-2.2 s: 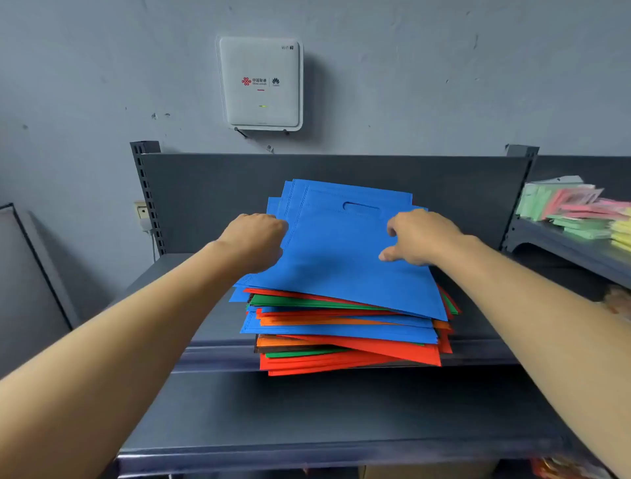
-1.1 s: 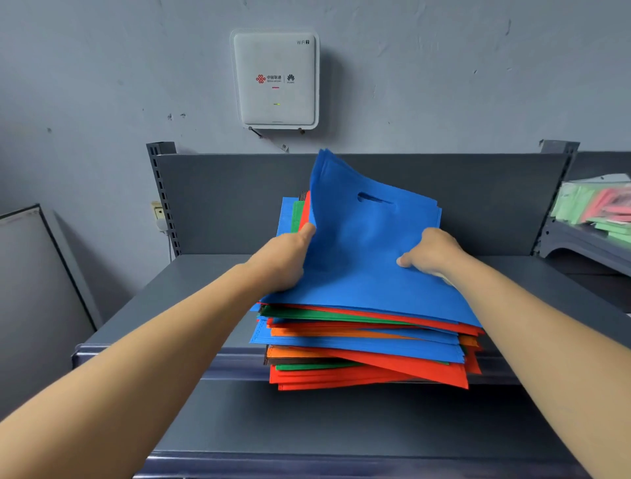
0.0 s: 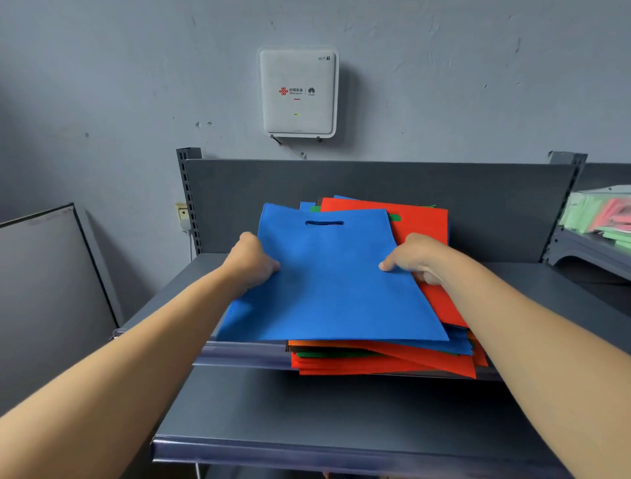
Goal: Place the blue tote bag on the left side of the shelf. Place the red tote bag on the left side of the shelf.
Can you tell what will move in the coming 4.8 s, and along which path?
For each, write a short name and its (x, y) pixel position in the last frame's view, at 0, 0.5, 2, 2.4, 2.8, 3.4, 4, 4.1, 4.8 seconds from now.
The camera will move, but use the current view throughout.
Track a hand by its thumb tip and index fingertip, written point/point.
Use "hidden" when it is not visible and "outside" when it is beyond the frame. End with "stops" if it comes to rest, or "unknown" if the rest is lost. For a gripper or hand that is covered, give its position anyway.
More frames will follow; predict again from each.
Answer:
bunch of blue tote bags: (330, 277) (286, 214) hidden hidden hidden hidden hidden hidden hidden
left hand: (279, 262)/(260, 254) (206, 223)/(198, 169) unknown
right hand: (380, 267)/(390, 260) (352, 188)/(363, 177) unknown

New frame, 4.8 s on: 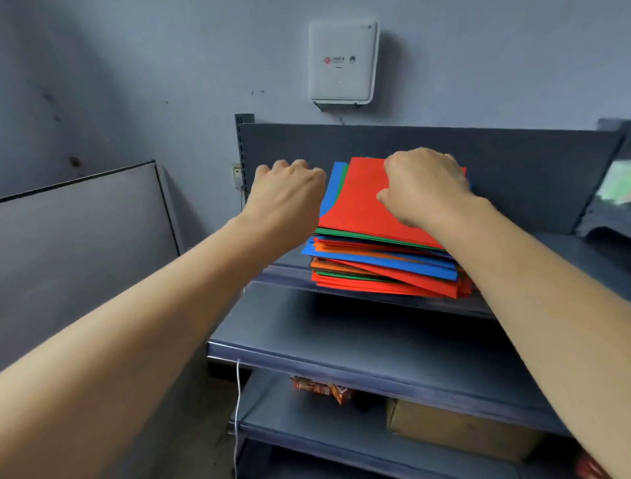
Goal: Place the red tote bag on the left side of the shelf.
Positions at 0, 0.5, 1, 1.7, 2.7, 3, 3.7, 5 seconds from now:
bunch of red tote bags: (370, 202) (370, 202) (397, 197) (405, 201) (375, 205) (358, 213) (295, 178) hidden
left hand: (303, 193)/(311, 180) (350, 206)/(349, 199) (356, 217)/(335, 208) (348, 206)/(361, 211) (315, 195)/(324, 195) (298, 206)/(303, 210) (222, 194)/(240, 172) unknown
right hand: (390, 186)/(393, 180) (442, 204)/(460, 201) (421, 218)/(449, 222) (433, 229)/(460, 219) (419, 212)/(441, 208) (397, 214)/(416, 211) (356, 179)/(341, 159) unknown

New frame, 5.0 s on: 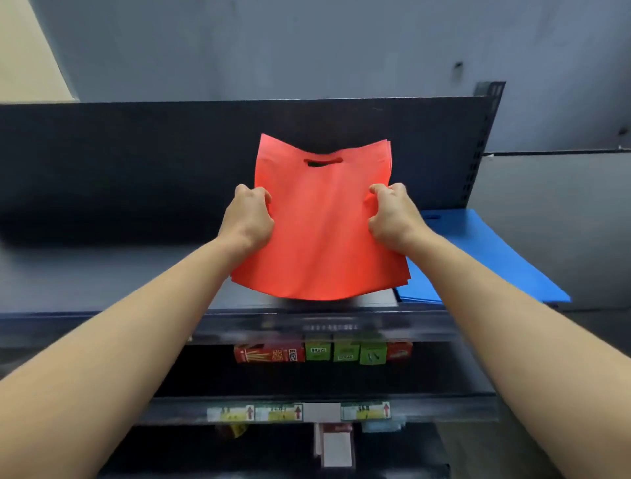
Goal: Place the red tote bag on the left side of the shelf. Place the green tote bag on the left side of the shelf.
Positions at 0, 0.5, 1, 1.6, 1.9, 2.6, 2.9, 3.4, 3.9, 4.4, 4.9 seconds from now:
bunch of red tote bags: (321, 225) (311, 261) (315, 259) (329, 256) stops
left hand: (263, 208)/(266, 197) (254, 249)/(259, 254) (260, 251)/(264, 247) (511, 204)/(518, 201) outside unknown
right hand: (375, 215)/(374, 190) (362, 256)/(363, 255) (378, 244)/(369, 243) (614, 230)/(614, 226) outside unknown

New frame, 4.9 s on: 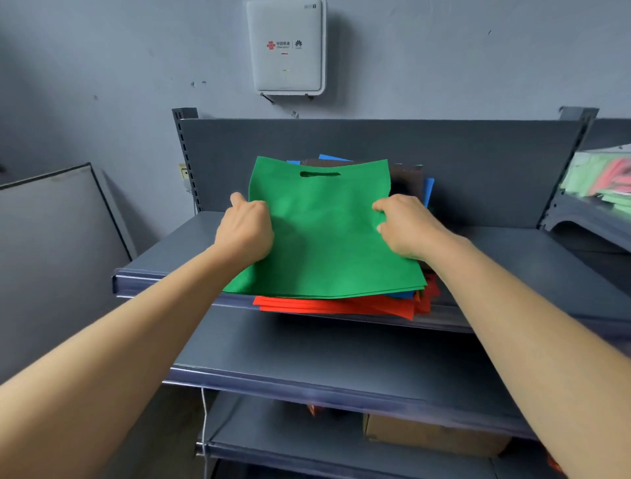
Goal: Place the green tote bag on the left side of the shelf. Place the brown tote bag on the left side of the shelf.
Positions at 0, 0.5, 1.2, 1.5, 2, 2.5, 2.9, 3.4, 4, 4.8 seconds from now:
bunch of green tote bags: (323, 232) (244, 259) hidden hidden hidden hidden hidden hidden hidden hidden
left hand: (246, 225)/(262, 223) (151, 281)/(166, 242) unknown
right hand: (389, 223)/(380, 212) (310, 238)/(297, 221) unknown

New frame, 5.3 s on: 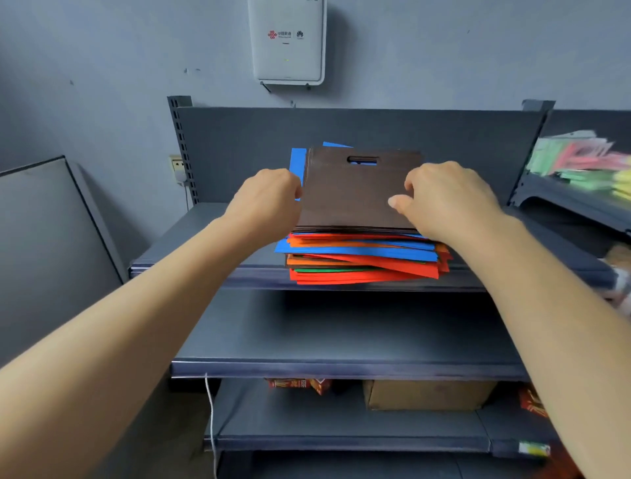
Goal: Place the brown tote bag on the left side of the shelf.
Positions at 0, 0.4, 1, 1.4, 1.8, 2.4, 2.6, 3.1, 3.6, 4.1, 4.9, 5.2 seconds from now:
bunch of brown tote bags: (355, 190) (355, 190) (364, 193) (379, 181) (366, 190) (327, 213) (326, 218) (297, 225) (279, 239) (159, 336) hidden hidden
left hand: (284, 198)/(295, 197) (301, 201)/(299, 200) (323, 211)/(306, 204) (320, 195)/(335, 199) (308, 187)/(313, 184) (266, 211)/(257, 199) (268, 212)/(273, 200) (238, 220)/(246, 218) (215, 256)/(225, 244) (5, 376)/(42, 333) unknown
right hand: (394, 191)/(412, 189) (394, 189)/(416, 188) (387, 209)/(422, 212) (392, 209)/(418, 211) (394, 204)/(412, 199) (368, 207)/(386, 201) (368, 208)/(378, 199) (350, 208)/(344, 204) (331, 212)/(310, 195) (210, 275)/(191, 266) unknown

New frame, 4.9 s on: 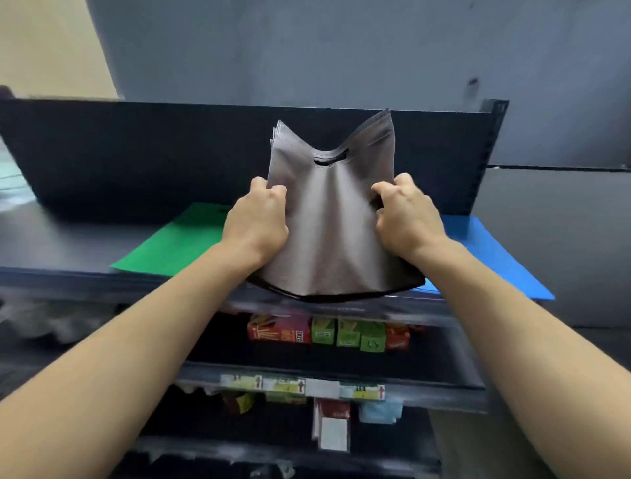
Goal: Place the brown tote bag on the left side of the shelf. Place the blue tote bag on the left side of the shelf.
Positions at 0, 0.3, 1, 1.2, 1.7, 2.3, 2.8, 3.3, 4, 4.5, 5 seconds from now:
bunch of brown tote bags: (331, 217) (233, 220) (104, 207) (52, 202) (37, 217) (71, 232) (65, 231) (49, 241) hidden hidden hidden
left hand: (269, 209)/(274, 199) (166, 219)/(175, 204) (33, 205)/(51, 190) outside/(9, 176) outside/(11, 192) (36, 225)/(43, 227) (43, 232)/(38, 235) (84, 186)/(103, 173) outside unknown
right hand: (387, 208)/(379, 195) (284, 202)/(279, 190) (159, 188)/(159, 178) (113, 188)/(117, 179) (89, 208)/(94, 209) (126, 230)/(129, 231) (126, 231)/(136, 227) (137, 202)/(143, 197) outside unknown

